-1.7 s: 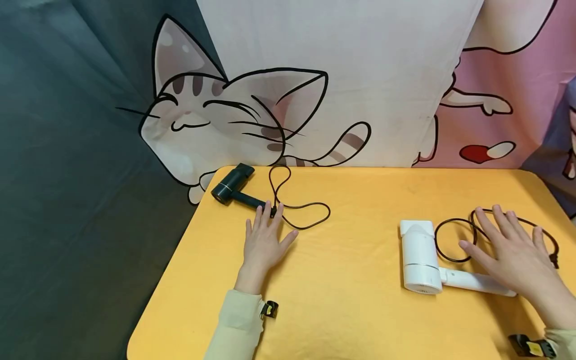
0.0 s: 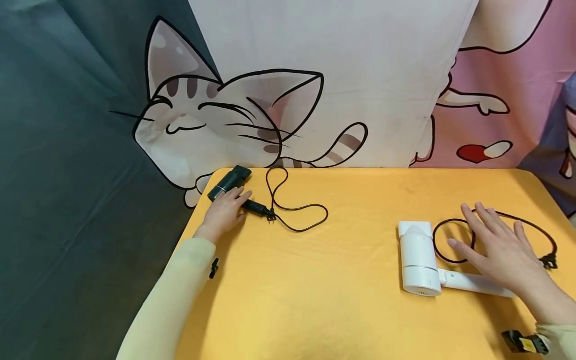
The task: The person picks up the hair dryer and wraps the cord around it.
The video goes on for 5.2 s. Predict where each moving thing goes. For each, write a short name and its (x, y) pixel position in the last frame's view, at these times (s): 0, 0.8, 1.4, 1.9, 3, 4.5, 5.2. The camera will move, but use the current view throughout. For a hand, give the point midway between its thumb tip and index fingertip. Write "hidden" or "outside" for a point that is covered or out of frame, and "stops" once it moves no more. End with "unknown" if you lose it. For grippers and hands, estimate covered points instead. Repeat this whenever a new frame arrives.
dark green hair dryer with black cord: (233, 188) (234, 187) (232, 188) (232, 184) (282, 176) (300, 187) (313, 190)
left hand: (246, 205) (249, 205) (246, 203) (250, 195) (311, 190) (337, 199) (298, 181)

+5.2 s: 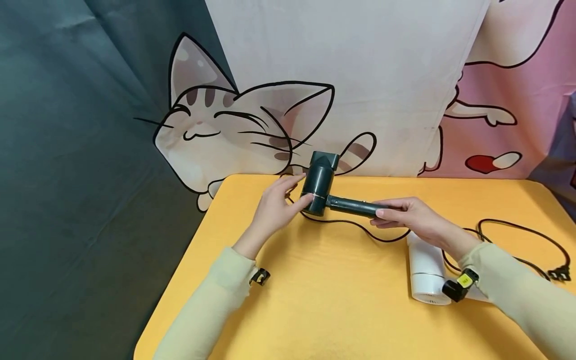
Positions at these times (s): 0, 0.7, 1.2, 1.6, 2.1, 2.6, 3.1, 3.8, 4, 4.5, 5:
dark green hair dryer with black cord: (324, 192) (320, 200) (320, 204) (320, 205) (310, 200) (295, 192) (298, 194) (298, 195) (296, 195) (297, 198) (302, 198)
left hand: (309, 185) (302, 183) (308, 187) (313, 195) (303, 192) (287, 184) (290, 186) (291, 186) (289, 186) (290, 188) (296, 188)
right hand: (375, 210) (375, 214) (375, 216) (376, 217) (379, 208) (377, 207) (371, 222) (374, 226) (378, 220) (390, 199) (371, 193)

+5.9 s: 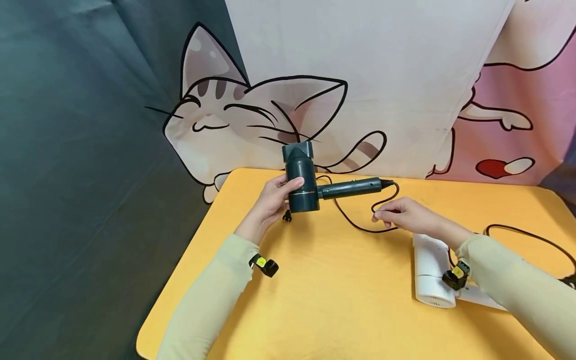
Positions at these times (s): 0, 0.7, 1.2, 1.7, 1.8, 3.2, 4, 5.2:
dark green hair dryer with black cord: (309, 185) (315, 197) (308, 193) (304, 187) (304, 187) (307, 202) (307, 203) (298, 187)
left hand: (302, 178) (309, 187) (302, 183) (297, 180) (296, 179) (299, 194) (300, 193) (292, 177)
right hand: (376, 219) (383, 196) (376, 199) (368, 203) (369, 206) (386, 212) (373, 203) (361, 214)

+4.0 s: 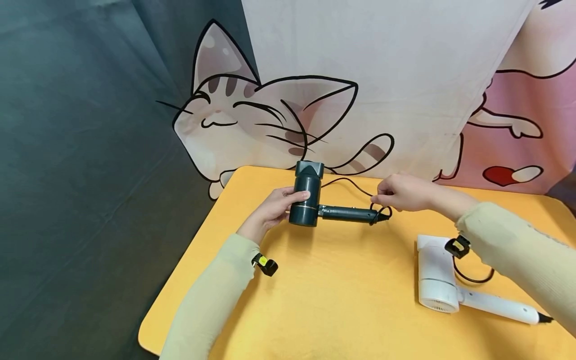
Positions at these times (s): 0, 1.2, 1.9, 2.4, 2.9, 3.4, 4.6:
dark green hair dryer with black cord: (314, 202) (306, 186) (310, 187) (316, 188) (321, 188) (325, 190) (329, 200)
left hand: (307, 192) (299, 176) (303, 178) (309, 181) (314, 179) (318, 182) (321, 191)
right hand: (380, 205) (367, 215) (370, 228) (376, 232) (383, 228) (389, 229) (392, 208)

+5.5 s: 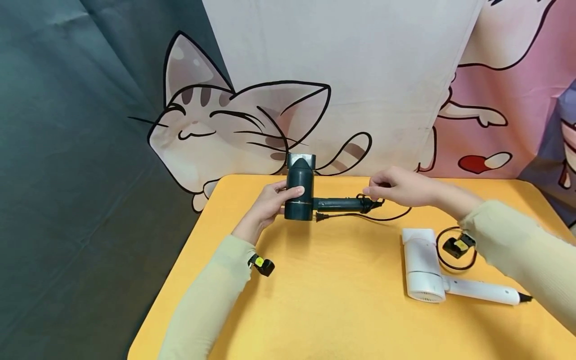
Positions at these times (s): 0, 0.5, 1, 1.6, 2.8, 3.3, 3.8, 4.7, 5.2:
dark green hair dryer with black cord: (307, 196) (303, 188) (304, 188) (302, 184) (304, 190) (307, 197) (310, 203) (305, 197) (301, 190)
left hand: (301, 186) (297, 180) (298, 178) (294, 174) (295, 181) (298, 187) (302, 194) (298, 186) (296, 179)
right hand: (371, 197) (364, 213) (359, 216) (359, 221) (365, 215) (375, 203) (369, 197) (356, 202) (358, 212)

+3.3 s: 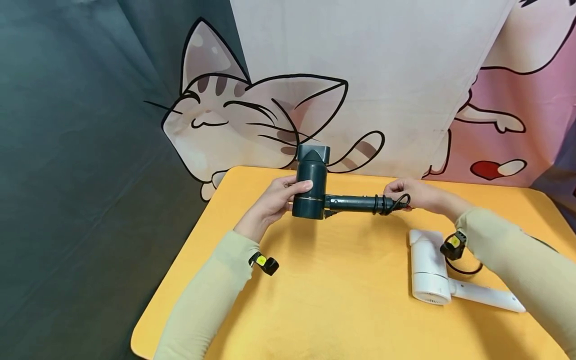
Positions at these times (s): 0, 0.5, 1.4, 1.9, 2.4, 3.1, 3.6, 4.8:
dark green hair dryer with black cord: (319, 192) (322, 198) (317, 192) (314, 184) (316, 184) (322, 182) (323, 185) (331, 204)
left hand: (311, 182) (314, 188) (311, 181) (308, 174) (309, 174) (314, 173) (315, 175) (326, 194)
right hand: (386, 202) (382, 195) (369, 200) (371, 209) (368, 222) (367, 227) (375, 222) (386, 211)

